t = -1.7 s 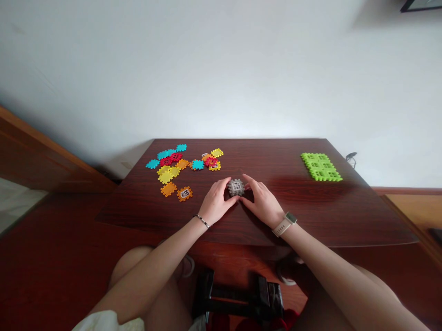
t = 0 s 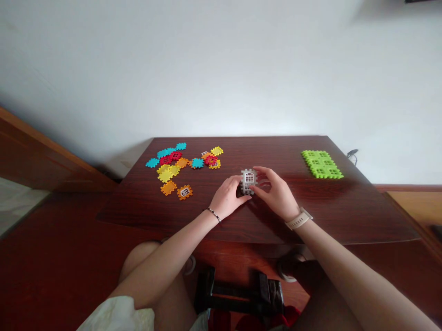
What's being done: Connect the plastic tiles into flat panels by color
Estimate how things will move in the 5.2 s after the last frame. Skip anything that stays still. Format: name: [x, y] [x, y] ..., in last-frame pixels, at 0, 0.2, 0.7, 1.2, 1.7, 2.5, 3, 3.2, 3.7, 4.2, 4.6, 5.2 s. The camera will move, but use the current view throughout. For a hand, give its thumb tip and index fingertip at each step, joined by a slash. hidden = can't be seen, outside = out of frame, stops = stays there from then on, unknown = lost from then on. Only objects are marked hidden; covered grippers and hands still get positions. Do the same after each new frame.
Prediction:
gray window tile: [249, 177] [245, 181] [231, 185] [229, 186] [231, 185] [222, 195] [227, 196] [228, 196] [228, 195] [228, 194] stops
gray window tile: [247, 189] [247, 189] [248, 187] [255, 179] [247, 185] [240, 195] [239, 196] [239, 197] [237, 196] stops
left hand: [248, 196]/[246, 179] [245, 194]/[241, 169] [229, 194]/[228, 178] [226, 195]/[226, 179] [230, 195]/[228, 178] [221, 202]/[221, 190] [223, 202]/[230, 199] stops
right hand: [251, 186]/[253, 170] [248, 188]/[249, 172] [246, 195]/[243, 171] [254, 184]/[253, 167] [248, 192]/[243, 172] [238, 202]/[238, 194] [237, 203]/[235, 197] [237, 204]/[235, 197] [239, 202]/[232, 197] [239, 201]/[231, 196] [239, 201]/[231, 197] [242, 197]/[235, 193]

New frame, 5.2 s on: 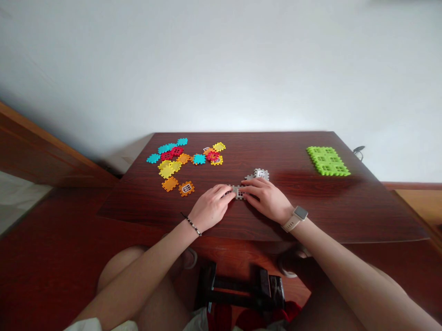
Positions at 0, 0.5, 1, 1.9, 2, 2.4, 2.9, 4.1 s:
gray window tile: [262, 174] [269, 168] [265, 174] [274, 170] [274, 170] [259, 170] [246, 184] [254, 179]
left hand: [228, 199]/[236, 196] [231, 200]/[238, 197] [229, 199]/[237, 196] [229, 199]/[236, 196] [228, 199]/[235, 195] [228, 198]/[236, 195] [228, 197]/[235, 194] [217, 194]/[228, 193]
right hand: [245, 194]/[238, 191] [257, 186]/[252, 173] [263, 180]/[262, 165] [275, 176]/[274, 161] [275, 177]/[273, 160] [266, 180]/[260, 159] [252, 191]/[246, 175] [257, 187]/[253, 166]

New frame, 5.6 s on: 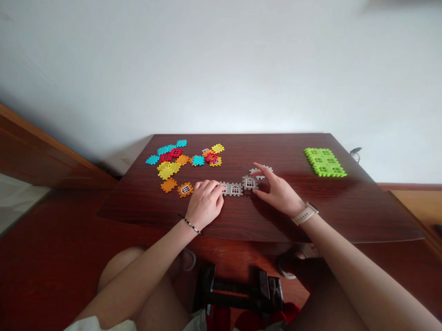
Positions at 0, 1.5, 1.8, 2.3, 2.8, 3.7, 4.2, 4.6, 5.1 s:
left hand: [220, 193]/[225, 192] [240, 206]/[247, 202] stops
right hand: [256, 190]/[253, 163] [255, 193]/[245, 187] [254, 193]/[245, 189] [255, 193]/[246, 190] [254, 193]/[246, 190] [254, 194]/[243, 190] [253, 194]/[241, 188] [253, 194]/[241, 187] [256, 184]/[250, 176]

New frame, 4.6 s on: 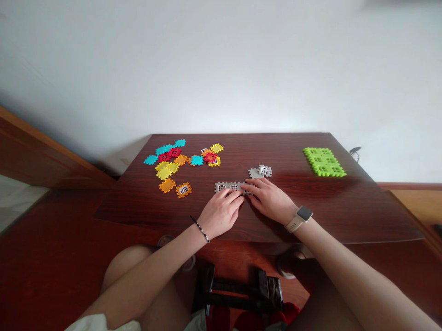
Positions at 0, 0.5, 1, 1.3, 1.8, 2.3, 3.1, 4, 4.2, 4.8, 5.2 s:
gray window tile: [264, 170] [264, 170] [264, 171] [270, 169] [269, 167] [246, 183] [221, 182] [229, 194] [230, 198] [225, 201] [224, 200]
left hand: [238, 206]/[246, 201] [238, 206]/[246, 201] [237, 206]/[246, 201] [238, 206]/[246, 201] [237, 205]/[246, 202] [234, 191]/[235, 187] [220, 180]/[218, 184] [228, 191]/[227, 189] [228, 194]/[227, 189] [223, 198]/[221, 195] [222, 197]/[221, 195]
right hand: [251, 194]/[239, 188] [255, 185]/[248, 176] [263, 177]/[263, 162] [270, 173]/[271, 158] [269, 175]/[269, 159] [250, 191]/[245, 173] [252, 189]/[247, 175] [246, 196]/[239, 184] [245, 197]/[237, 185] stops

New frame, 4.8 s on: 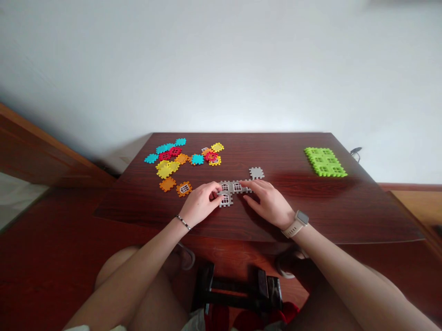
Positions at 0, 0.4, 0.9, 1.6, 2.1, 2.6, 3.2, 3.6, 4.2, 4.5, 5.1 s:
right hand: [246, 195]/[237, 185] [246, 197]/[236, 187] [246, 197]/[237, 187] [252, 193]/[244, 179] [246, 198]/[237, 190] [238, 205]/[229, 198] [239, 205]/[228, 200] [239, 205]/[228, 200] stops

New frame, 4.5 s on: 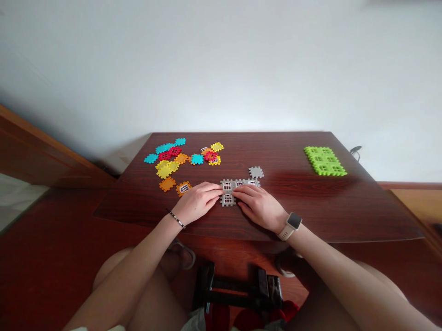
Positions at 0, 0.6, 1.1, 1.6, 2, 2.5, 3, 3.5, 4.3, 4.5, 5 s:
left hand: [218, 196]/[228, 195] [218, 195]/[226, 195] [217, 197]/[226, 197] [218, 197]/[226, 196] [218, 197]/[227, 197] [221, 198]/[229, 197] [221, 196]/[230, 195] [236, 200]/[243, 190] [242, 208]/[249, 195] [242, 208]/[248, 196] [227, 203]/[234, 195]
right hand: [240, 203]/[229, 196] [240, 202]/[229, 196] [239, 202]/[229, 196] [239, 202]/[229, 197] [239, 202]/[227, 197] [246, 196]/[235, 188] [256, 190]/[248, 178] [257, 190]/[250, 177] [255, 193]/[249, 184] [258, 189]/[254, 179] [252, 193]/[250, 186]

